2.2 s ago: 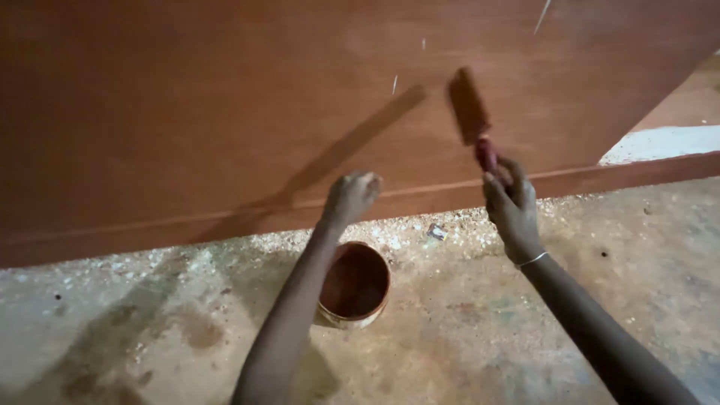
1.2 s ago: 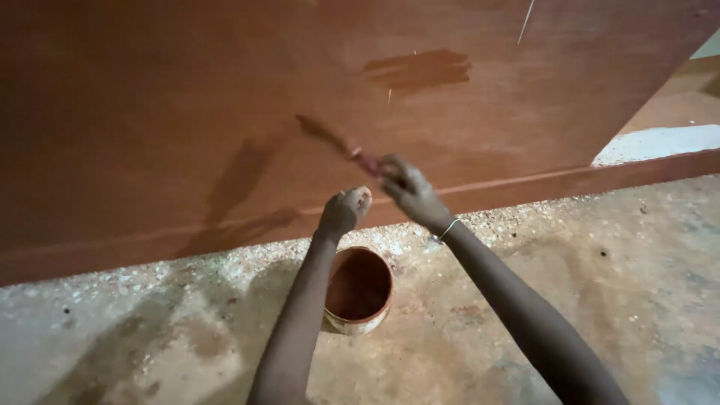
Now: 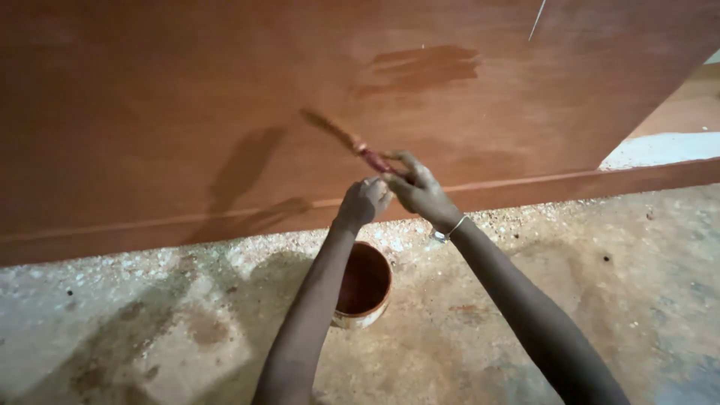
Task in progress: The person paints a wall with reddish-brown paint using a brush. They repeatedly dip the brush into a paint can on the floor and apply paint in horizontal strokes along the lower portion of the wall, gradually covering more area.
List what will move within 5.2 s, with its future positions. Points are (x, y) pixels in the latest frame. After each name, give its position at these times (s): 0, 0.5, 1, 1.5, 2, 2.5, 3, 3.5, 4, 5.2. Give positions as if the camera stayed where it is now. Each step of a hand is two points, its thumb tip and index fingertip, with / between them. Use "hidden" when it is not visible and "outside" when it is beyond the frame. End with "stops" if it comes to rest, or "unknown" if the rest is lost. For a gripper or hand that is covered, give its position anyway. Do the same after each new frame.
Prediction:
paintbrush with red handle: (352, 143) (354, 125) (427, 102) (478, 130) (477, 129) (425, 130) (356, 154) (352, 133) (421, 97) (510, 139)
left hand: (390, 189)/(386, 188) (395, 189)/(394, 185) (400, 194)/(397, 191) (384, 192)/(382, 190) (388, 195)/(387, 195) (381, 190)/(379, 191) (388, 192)/(387, 187) (396, 197)/(390, 195) (395, 191)/(391, 189) (418, 194)/(415, 190)
right hand: (398, 172)/(395, 154) (394, 157)/(391, 147) (427, 144)/(432, 130) (445, 152)/(456, 148) (452, 158)/(466, 150) (430, 165)/(435, 157) (402, 178)/(400, 165) (395, 167)/(393, 151) (427, 151)/(432, 137) (497, 168)/(507, 161)

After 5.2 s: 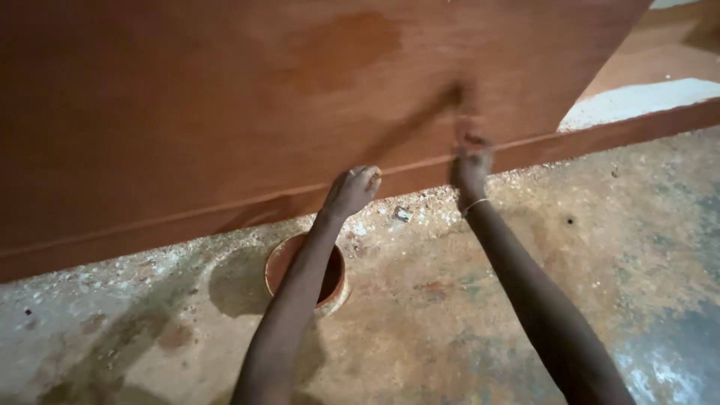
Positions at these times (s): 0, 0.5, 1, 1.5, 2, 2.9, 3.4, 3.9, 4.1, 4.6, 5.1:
paintbrush with red handle: (467, 116) (498, 118) (423, 110) (368, 135) (410, 115) (321, 246) (358, 235) (361, 234) (374, 231) (404, 142) (396, 21)
left hand: (378, 180)/(376, 176) (388, 182)/(389, 178) (384, 189)/(386, 185) (377, 183)/(377, 181) (335, 183)/(332, 183) (268, 247)/(270, 247) (265, 247)/(265, 250) (264, 247)/(260, 251) (265, 248)/(261, 250) (279, 194)/(280, 185) (345, 156)/(350, 148)
right hand: (457, 147)/(466, 139) (477, 136)/(488, 131) (447, 145)/(448, 135) (417, 155)/(409, 145) (421, 154)/(426, 145) (331, 247)/(336, 233) (385, 227)/(385, 218) (406, 218)/(404, 221) (403, 217)/(416, 235) (454, 161)/(457, 176) (432, 72)/(423, 63)

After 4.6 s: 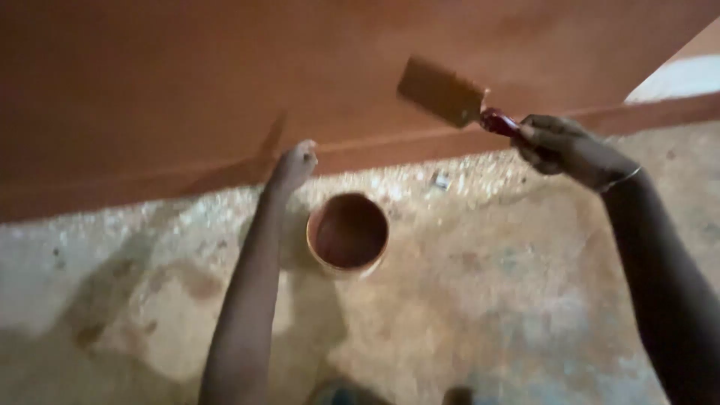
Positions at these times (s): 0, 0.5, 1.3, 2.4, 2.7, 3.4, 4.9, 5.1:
paintbrush with red handle: (467, 107) outside outside (633, 10) (466, 27) outside outside outside
left hand: (314, 156)/(315, 147) (391, 120)/(395, 111) (397, 97)/(400, 82) (421, 109)/(423, 95) (424, 101)/(428, 80) (427, 107)/(429, 86) (418, 86)/(420, 53) (410, 97)/(411, 65)
right hand: (523, 131)/(521, 147) (525, 25)/(514, 14) outside (592, 47)/(595, 39) (517, 63)/(512, 48) (595, 35)/(599, 22) (462, 6)/outside outside

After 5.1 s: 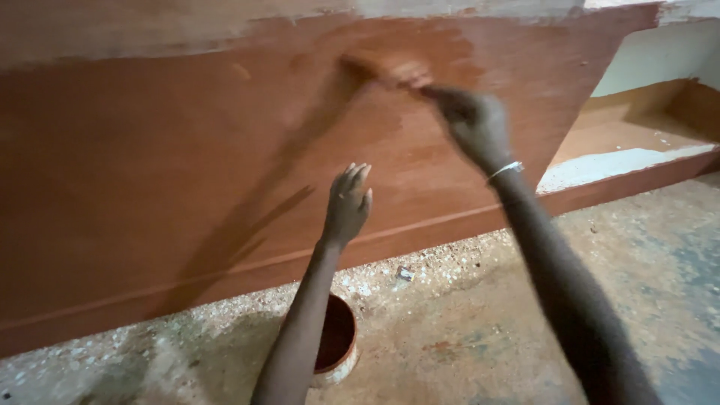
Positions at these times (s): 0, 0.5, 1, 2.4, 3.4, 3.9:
paintbrush with red handle: (407, 79) (361, 94) (500, 64) (333, 81) (339, 75) (227, 114)
left hand: (368, 191)/(365, 166) (376, 194)/(373, 169) (378, 194)/(375, 171) (351, 197)/(348, 174) (344, 207)/(341, 184) (355, 210)/(351, 190)
right hand: (445, 105)/(437, 90) (416, 122)/(410, 104) (520, 86)/(515, 71) (360, 130)/(358, 113) (386, 106)/(380, 94) (259, 155)/(260, 134)

